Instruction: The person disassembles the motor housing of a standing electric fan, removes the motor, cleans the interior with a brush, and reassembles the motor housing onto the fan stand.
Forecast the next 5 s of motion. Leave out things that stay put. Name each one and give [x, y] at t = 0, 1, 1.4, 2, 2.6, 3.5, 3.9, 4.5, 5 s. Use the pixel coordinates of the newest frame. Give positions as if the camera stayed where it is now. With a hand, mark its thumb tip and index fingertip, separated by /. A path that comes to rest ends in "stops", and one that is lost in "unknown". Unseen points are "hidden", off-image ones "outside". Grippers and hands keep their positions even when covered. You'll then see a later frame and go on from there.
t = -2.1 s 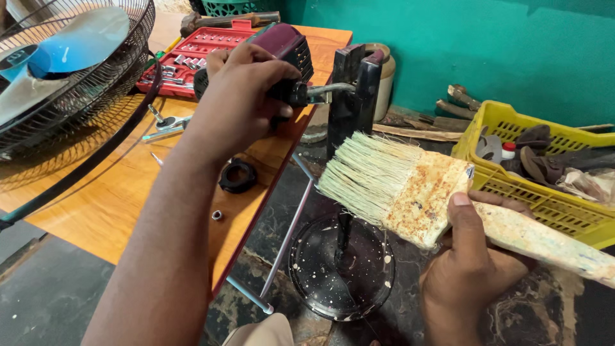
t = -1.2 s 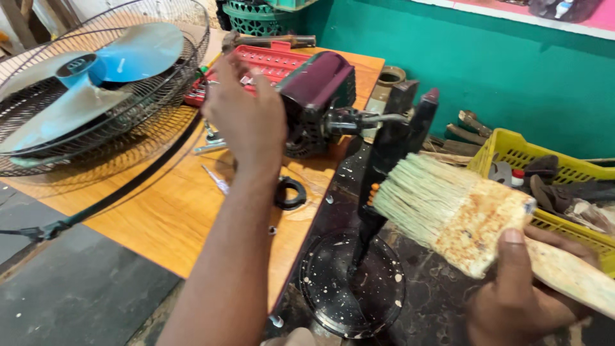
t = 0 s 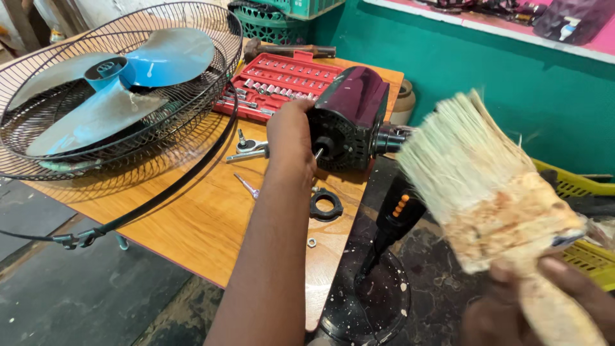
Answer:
worn wide paintbrush: [509, 223] [372, 192] [345, 184] [415, 176] [501, 223] [527, 264] [512, 233] [477, 247] [494, 244]
maroon fan motor housing: [348, 115] [346, 102] [349, 100] [344, 112] [343, 116] [334, 112] stops
black fan stand with round base: [399, 207] [399, 207] [399, 207] [399, 207] [399, 207] [399, 207] [493, 205] [515, 204] [448, 236]
left hand: [308, 98]/[313, 102] [283, 97]/[296, 105] [276, 98]/[295, 105] [274, 100]/[293, 107] [279, 90]/[293, 92] [423, 122]/[422, 116] [447, 155]/[447, 146] [454, 143]/[464, 122] [442, 159]/[437, 139]
right hand: [497, 253]/[539, 250] [373, 220]/[386, 214] [357, 215]/[371, 212] [407, 205]/[419, 198] [516, 241]/[540, 240] [561, 268]/[561, 264] [544, 243]/[548, 241] [496, 247]/[495, 245] [517, 250]/[516, 248]

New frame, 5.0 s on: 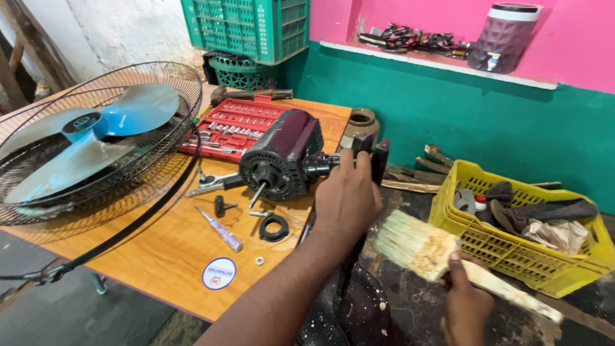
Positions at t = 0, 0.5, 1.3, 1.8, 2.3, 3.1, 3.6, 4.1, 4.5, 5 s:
worn wide paintbrush: [437, 256] [450, 261] [496, 100] [407, 69] [376, 15] [173, 155] [182, 154] stops
black fan stand with round base: [354, 245] [381, 189] [382, 178] [401, 182] [405, 182] [407, 174] [408, 177] [400, 185] [406, 187] [397, 189]
clear purple tester screwdriver: [220, 230] [220, 230] [220, 230] [220, 230] [220, 230] [220, 230] [198, 212] [380, 113] [394, 113] [399, 122]
left hand: [370, 184]/[363, 168] [365, 189]/[364, 167] [315, 153]/[311, 131] [327, 166]/[333, 164] [331, 173]/[332, 171] [344, 170]/[333, 170] [341, 177]/[337, 168] [339, 175]/[330, 155] [344, 175]/[337, 160] [347, 173]/[339, 162]
right hand: [455, 259]/[455, 258] [466, 263]/[479, 258] [499, 107]/[505, 117] [404, 21]/[421, 38] [354, 29]/[376, 44] [180, 161]/[164, 151] [200, 224]/[211, 214] [351, 122]/[365, 103] [381, 94]/[389, 101] [382, 111]/[392, 114]

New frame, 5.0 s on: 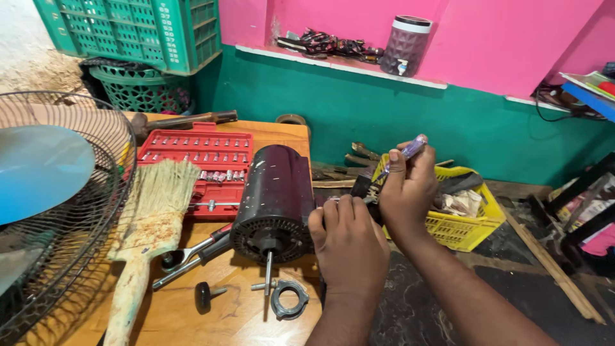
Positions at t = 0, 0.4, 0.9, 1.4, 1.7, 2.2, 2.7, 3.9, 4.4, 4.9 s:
clear purple tester screwdriver: [402, 157] [401, 154] [394, 154] [391, 151] [401, 150] [400, 150] [394, 157] [405, 168] [388, 164] [402, 162]
left hand: [369, 219]/[356, 208] [369, 220]/[356, 206] [367, 219]/[355, 206] [367, 219]/[355, 206] [367, 219]/[355, 205] [368, 217]/[358, 201] [357, 215]/[358, 189] [360, 218]/[363, 204] stops
right hand: [395, 151]/[401, 152] [397, 139]/[403, 141] [387, 149]/[395, 151] [389, 144]/[393, 147] [391, 147]/[395, 149] [395, 146]/[401, 146] [393, 151]/[404, 150] [401, 165]/[406, 162] [383, 164]/[389, 162] [397, 159]/[400, 156]

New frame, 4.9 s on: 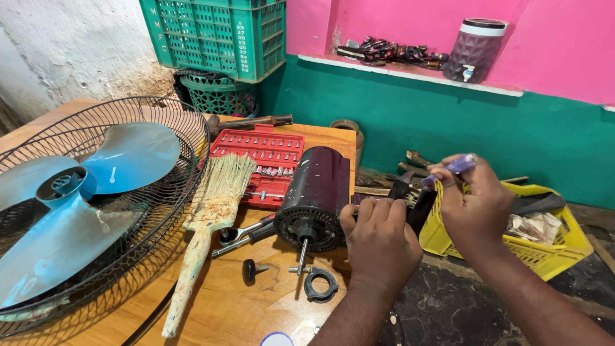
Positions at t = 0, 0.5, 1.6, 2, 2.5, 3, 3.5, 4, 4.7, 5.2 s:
maroon fan motor housing: [313, 196] [313, 196] [313, 196] [313, 196] [313, 196] [313, 196] [313, 196] [313, 196] [313, 196] [344, 227]
black fan stand with round base: [415, 211] [417, 210] [417, 211] [417, 223] [412, 228] [412, 228] [412, 228] [412, 228] [424, 223] [461, 250]
clear purple tester screwdriver: [450, 169] [447, 170] [447, 188] [470, 158] [504, 201] [506, 249] [507, 290] hidden hidden hidden
left hand: [398, 222]/[401, 210] [399, 222]/[402, 211] [397, 217]/[404, 203] [384, 212]/[392, 200] [455, 244]/[449, 229] [454, 298]/[447, 272] [425, 272]/[451, 264] [437, 281]/[449, 273] [446, 272]/[444, 266] [502, 316]/[506, 305]
right hand: [441, 166]/[446, 163] [441, 159]/[445, 157] [436, 159]/[428, 164] [445, 145]/[444, 152] [475, 195]/[473, 193] [448, 273]/[434, 271] [477, 276]/[472, 271] [391, 274]/[395, 257] [394, 283]/[402, 263] [422, 281]/[427, 270]

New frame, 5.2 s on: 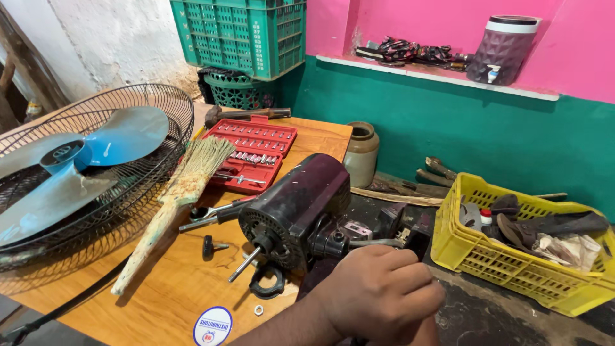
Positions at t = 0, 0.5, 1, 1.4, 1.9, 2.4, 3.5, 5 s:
maroon fan motor housing: [296, 210] [314, 206] [317, 206] [321, 208] [330, 205] [330, 205] [321, 210] [318, 210]
black fan stand with round base: [404, 238] [387, 261] [384, 265] [385, 259] [402, 268] [402, 264] [369, 251] [382, 263]
clear purple tester screwdriver: hidden [391, 302] [343, 288] [342, 288] [373, 289] [370, 288] [351, 278] [350, 286]
left hand: [418, 303]/[420, 290] [295, 166]/[272, 175] [290, 172]/[272, 178] [287, 170]/[270, 181] [269, 158]/[265, 179] [270, 156]/[267, 179] [265, 153]/[269, 169] [265, 156]/[268, 169]
right hand: [390, 280]/[398, 269] [361, 279]/[361, 281] [343, 238]/[337, 252] [355, 252]/[345, 260] [367, 274]/[357, 275] [366, 275]/[354, 280] [323, 268]/[338, 234] [338, 268]/[339, 236]

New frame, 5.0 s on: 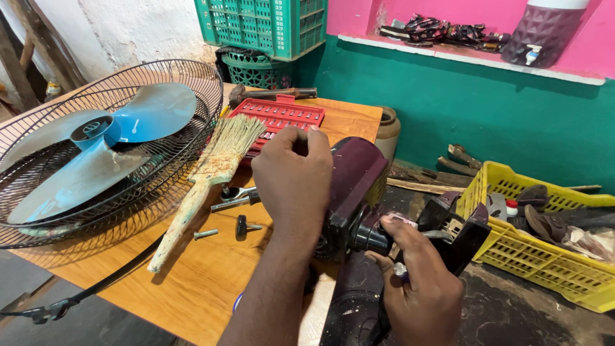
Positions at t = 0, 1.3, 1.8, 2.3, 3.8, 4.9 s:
maroon fan motor housing: [351, 192] [345, 193] [338, 194] [353, 197] [366, 198] [321, 201]
black fan stand with round base: [450, 248] [441, 242] [427, 233] [453, 243] [467, 249] [434, 263]
clear purple tester screwdriver: [400, 271] [407, 266] [411, 266] [414, 274] [408, 287] [450, 299]
left hand: [311, 129]/[312, 144] [322, 143]/[312, 157] [322, 149]/[309, 159] [328, 149]/[315, 162] [338, 145]/[323, 162] outside/[441, 300]
right hand: [385, 252]/[389, 218] [395, 250]/[390, 211] [391, 248]/[391, 215] [404, 256]/[393, 217] [383, 258]/[395, 227] [445, 310]/[449, 285]

